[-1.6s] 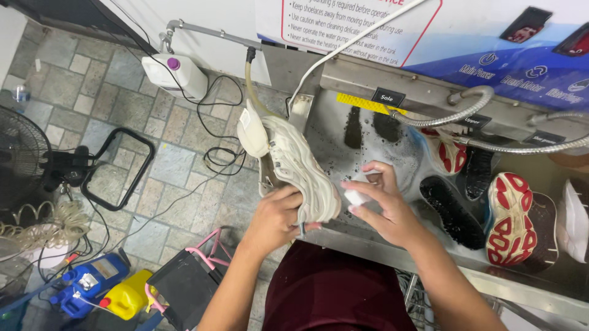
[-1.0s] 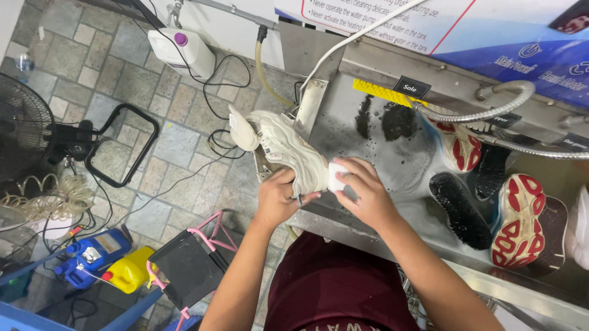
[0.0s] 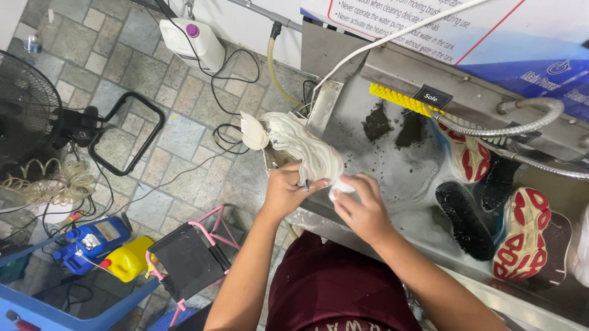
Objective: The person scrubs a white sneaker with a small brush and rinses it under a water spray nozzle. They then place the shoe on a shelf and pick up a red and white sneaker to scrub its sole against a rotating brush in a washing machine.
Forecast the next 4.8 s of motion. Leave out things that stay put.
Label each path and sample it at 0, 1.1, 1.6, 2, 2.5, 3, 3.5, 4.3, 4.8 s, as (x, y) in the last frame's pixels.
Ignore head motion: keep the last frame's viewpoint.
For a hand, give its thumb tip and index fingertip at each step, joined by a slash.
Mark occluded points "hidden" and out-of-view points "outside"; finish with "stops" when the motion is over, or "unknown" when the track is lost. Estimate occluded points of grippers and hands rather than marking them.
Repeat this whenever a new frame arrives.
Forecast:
off-white sneaker: (299, 149) (282, 158) (289, 154) (316, 172) (309, 154) (308, 149) (313, 143) (346, 184) (341, 164)
small white sponge: (341, 187) (312, 182) (329, 167) (342, 168) (321, 148) (328, 134) (304, 192) (369, 140) (330, 180)
left hand: (326, 186)/(321, 175) (309, 210)/(301, 186) (318, 194)/(311, 184) (320, 153)/(324, 160) (304, 141)/(313, 134) (292, 173)/(287, 153) (299, 185)/(304, 173) (316, 195)/(348, 183) (310, 172)/(338, 169)
right hand: (334, 202)/(334, 194) (310, 199)/(311, 184) (325, 180)/(330, 173) (328, 179)/(338, 176) (315, 160)/(323, 152) (320, 144)/(328, 130) (298, 205)/(301, 195) (370, 145)/(372, 134) (325, 196)/(331, 180)

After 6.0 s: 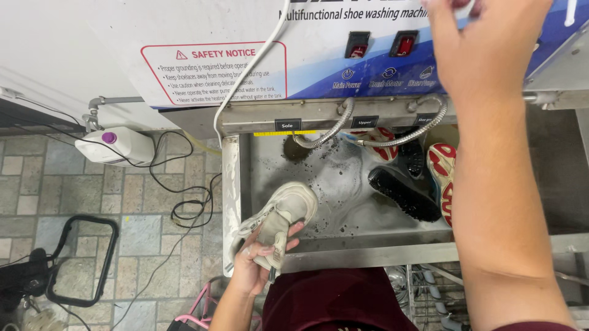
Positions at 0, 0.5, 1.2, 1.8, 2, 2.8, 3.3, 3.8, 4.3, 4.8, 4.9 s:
off-white sneaker: (279, 221) (313, 205) (347, 172) (352, 167) (353, 164) (355, 161) (360, 168) (356, 159) (355, 170) (348, 174) (348, 176)
left hand: (267, 249)/(281, 209) (301, 238)/(316, 201) (341, 194)/(343, 171) (336, 146)/(329, 140) (335, 142)/(329, 142) (343, 146)/(339, 136) (343, 164)/(342, 158) (336, 151)/(336, 139) (352, 161)/(353, 150) (333, 152)/(331, 142) (336, 164)/(334, 143)
right hand: (438, 2)/(450, 10) (361, 43)/(382, 48) (351, 189)/(351, 165) (360, 145)/(351, 142) (356, 140)/(350, 137) (356, 150)/(354, 144) (370, 159)/(359, 139) (369, 159)/(367, 136) (357, 176)/(353, 170) (356, 152)/(347, 138) (353, 167)/(347, 150)

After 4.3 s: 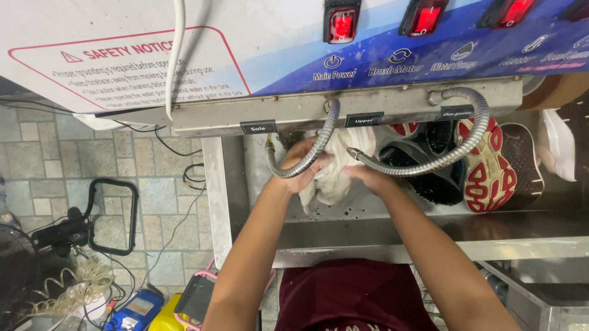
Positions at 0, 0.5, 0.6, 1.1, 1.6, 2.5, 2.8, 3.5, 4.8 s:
off-white sneaker: (339, 164) (330, 167) (331, 170) (330, 148) (336, 167) (351, 174) (344, 165) (341, 183) (349, 144)
left hand: (330, 158)/(333, 143) (314, 143)/(313, 131) (315, 159)/(315, 133) (316, 138)/(318, 124) (341, 188)/(337, 164) (308, 115)/(323, 112) (307, 105)/(322, 102) (308, 136)/(324, 125) (312, 123)/(330, 119)
right hand: (343, 168)/(341, 159) (338, 145)/(330, 126) (336, 161)/(332, 139) (355, 97)/(340, 98) (365, 139)/(345, 131) (361, 212)/(380, 172) (346, 197)/(365, 139) (349, 246)/(361, 180) (374, 136)/(334, 137)

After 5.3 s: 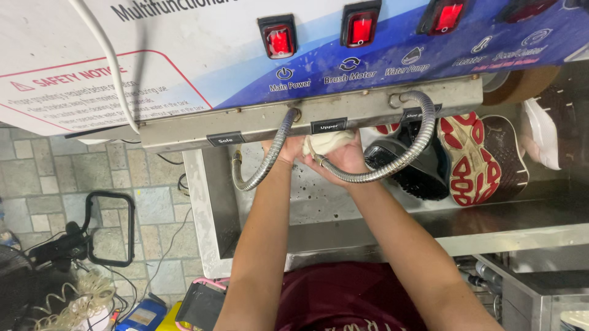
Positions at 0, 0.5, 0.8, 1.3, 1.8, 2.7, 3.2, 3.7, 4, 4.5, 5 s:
off-white sneaker: (329, 144) (326, 161) (336, 198) (393, 320) outside outside outside outside outside outside hidden
left hand: (262, 111)/(286, 97) (256, 131)/(299, 117) (324, 207)/(323, 177) (372, 299)/(383, 298) outside outside outside (550, 330)/(544, 315) outside/(530, 321) outside (376, 317)/(376, 306)
right hand: (321, 153)/(317, 122) (344, 144)/(311, 146) (356, 198)/(327, 187) outside/(386, 300) outside outside outside outside outside outside (552, 252)/(564, 235)

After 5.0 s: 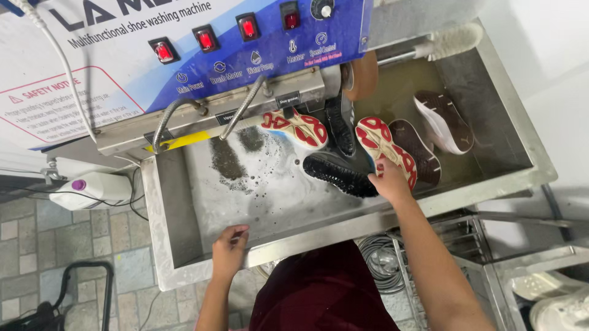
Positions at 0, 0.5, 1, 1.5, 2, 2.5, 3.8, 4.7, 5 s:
red-soled sneaker with blue trim: (385, 153) (388, 141) (386, 135) (284, 180) (211, 185) (213, 189) (209, 179) (212, 189) (209, 184)
left hand: (245, 232)/(245, 226) (259, 213)/(255, 207) (268, 201)/(265, 194) (259, 215)/(247, 168) (206, 225)/(177, 197) (208, 226)/(181, 202) (180, 148)/(203, 139) (178, 168)/(201, 158) (170, 166)/(192, 153)
right hand: (371, 176)/(379, 165) (374, 159)/(401, 129) (380, 146)/(394, 114) (294, 200)/(263, 171) (232, 200)/(258, 159) (234, 203)/(234, 185) (218, 181)/(216, 175) (235, 208)/(235, 184) (244, 199)/(245, 179)

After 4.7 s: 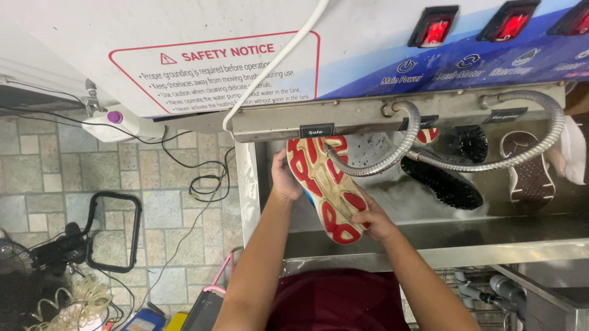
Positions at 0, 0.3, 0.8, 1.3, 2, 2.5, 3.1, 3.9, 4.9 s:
red-soled sneaker with blue trim: (328, 188) (327, 182) (331, 174) (335, 172) (330, 168) (329, 175) (326, 168) (333, 176) (355, 173)
left hand: (282, 149)/(308, 141) (278, 147)/(301, 133) (275, 142)/(294, 126) (281, 148)/(297, 130) (277, 150)/(294, 135) (289, 149)/(299, 139) (283, 139)/(291, 127) (294, 157)/(297, 143) (328, 183)/(320, 160)
right hand: (354, 218)/(344, 181) (367, 209)/(357, 178) (357, 199)/(354, 175) (367, 196)/(360, 171) (369, 183)/(356, 159) (367, 191)/(357, 176) (356, 177)/(352, 164) (367, 190)/(361, 174) (406, 174)/(383, 166)

